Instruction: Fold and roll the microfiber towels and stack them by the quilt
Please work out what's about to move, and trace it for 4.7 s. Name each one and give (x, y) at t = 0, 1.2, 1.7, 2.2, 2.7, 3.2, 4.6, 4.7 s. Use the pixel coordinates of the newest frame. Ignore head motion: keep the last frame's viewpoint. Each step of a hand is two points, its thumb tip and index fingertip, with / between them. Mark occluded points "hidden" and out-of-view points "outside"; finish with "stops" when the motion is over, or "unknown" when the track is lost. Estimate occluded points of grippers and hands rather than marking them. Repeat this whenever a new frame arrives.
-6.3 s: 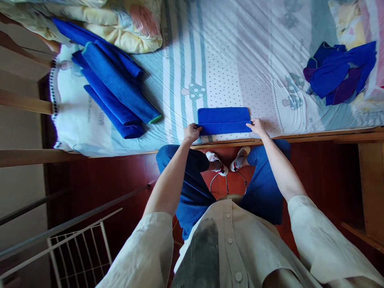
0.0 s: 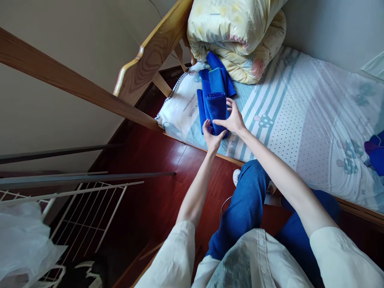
blue microfiber towel: (217, 110) (227, 113) stops
blue microfiber towel: (378, 156) (378, 156) (378, 156) outside (350, 186) (356, 205) (273, 172) (274, 172)
right hand: (212, 121)/(222, 100) (359, 185)/(364, 182) (364, 170)/(371, 168) (358, 168)/(350, 164) (316, 204)/(309, 194) (317, 231)/(314, 218) (335, 192)/(324, 185) (356, 195)/(345, 186)

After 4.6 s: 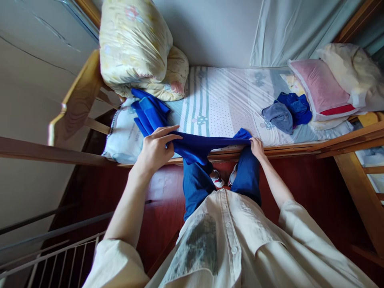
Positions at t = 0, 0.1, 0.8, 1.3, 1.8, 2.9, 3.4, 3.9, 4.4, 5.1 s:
blue microfiber towel: (204, 146) (203, 145) (209, 160) (207, 142) (216, 139) (210, 98) (217, 119) (218, 121) (220, 126) (217, 121)
left hand: (169, 140)/(182, 138) (163, 141)/(176, 136) (148, 149)/(152, 145) (130, 117)/(134, 116) (125, 125)/(128, 131) (150, 96)/(152, 97) (178, 140)/(181, 141) (179, 144)/(184, 146) (179, 151)/(183, 152) (193, 138)/(195, 136)
right hand: (252, 140)/(247, 140) (258, 135)/(254, 134) (274, 172)/(280, 172) (291, 140)/(291, 140) (305, 139)/(305, 141) (275, 102)/(274, 100) (261, 133)/(258, 133) (262, 138)/(258, 138) (265, 142)/(260, 142) (251, 134)/(248, 134)

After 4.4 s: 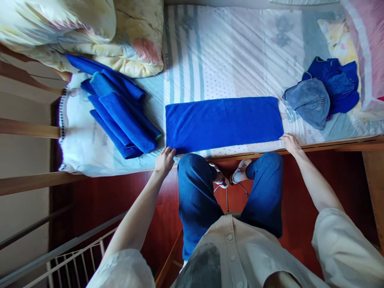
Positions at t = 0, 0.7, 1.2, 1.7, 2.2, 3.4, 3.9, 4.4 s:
blue microfiber towel: (224, 124) (220, 117) stops
left hand: (169, 156)/(176, 155) (186, 138)/(190, 133) (208, 138)/(210, 129) (207, 139)/(209, 128) unknown
right hand: (285, 140)/(277, 139) (266, 131)/(262, 129) (208, 132)/(206, 123) (243, 124)/(243, 116) (270, 120)/(271, 112) (227, 133)/(229, 123) stops

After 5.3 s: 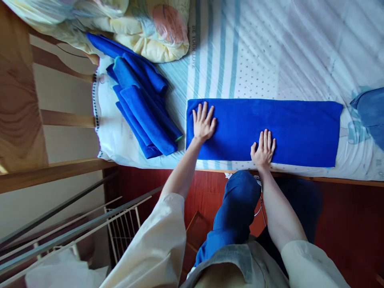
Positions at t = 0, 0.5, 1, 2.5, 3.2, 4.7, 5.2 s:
left hand: (218, 117)/(214, 105) (240, 136)/(238, 123) (240, 136)/(239, 122) (239, 137)/(239, 123) (240, 137)/(239, 123) (209, 138)/(203, 126) (214, 116)/(207, 104)
right hand: (255, 143)/(260, 130) (255, 144)/(259, 130) (253, 140)/(256, 127) (336, 108)/(335, 106) (337, 105)/(338, 100) (324, 142)/(332, 129) (294, 144)/(299, 129)

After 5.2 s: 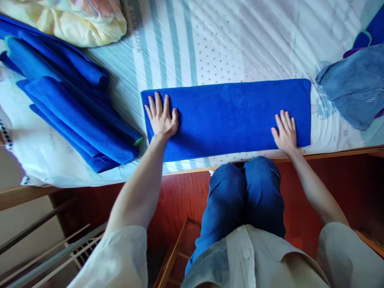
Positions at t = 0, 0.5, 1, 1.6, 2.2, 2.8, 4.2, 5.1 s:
blue microfiber towel: (228, 118) (228, 118) (228, 118) (228, 118) (228, 118) (230, 117) (236, 118) hidden
left hand: (178, 107)/(167, 94) (184, 145)/(177, 132) (170, 176)/(172, 164) (217, 174)/(213, 164) (232, 123)/(233, 111) (229, 88)/(231, 83) (246, 54)/(240, 62) unknown
right hand: (271, 127)/(273, 110) (309, 135)/(316, 119) (221, 192)/(214, 182) (233, 152)/(235, 153) (232, 146)/(231, 146) (231, 147)/(229, 148) (239, 154)/(232, 154) unknown

